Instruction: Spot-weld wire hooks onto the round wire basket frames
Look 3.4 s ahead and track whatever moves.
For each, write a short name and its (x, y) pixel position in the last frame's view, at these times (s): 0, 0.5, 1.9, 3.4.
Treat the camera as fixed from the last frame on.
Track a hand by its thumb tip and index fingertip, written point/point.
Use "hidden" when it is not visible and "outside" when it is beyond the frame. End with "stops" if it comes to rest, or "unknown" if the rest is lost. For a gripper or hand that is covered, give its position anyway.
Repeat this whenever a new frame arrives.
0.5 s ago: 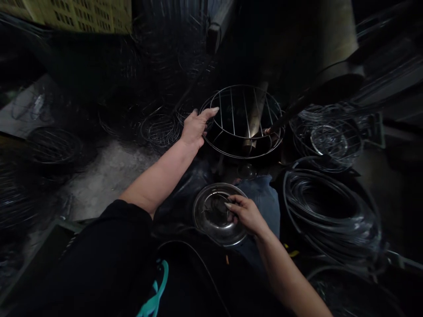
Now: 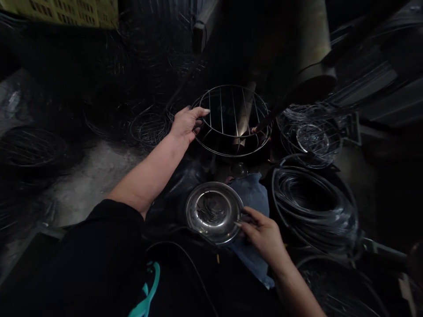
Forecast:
round wire basket frame: (231, 121) (232, 121) (239, 116) (238, 118)
small wire hook: (238, 224) (242, 207) (248, 144) (269, 147)
right hand: (240, 219)/(241, 208) (241, 204)/(244, 197) (250, 146)/(250, 145) (264, 145)/(262, 144)

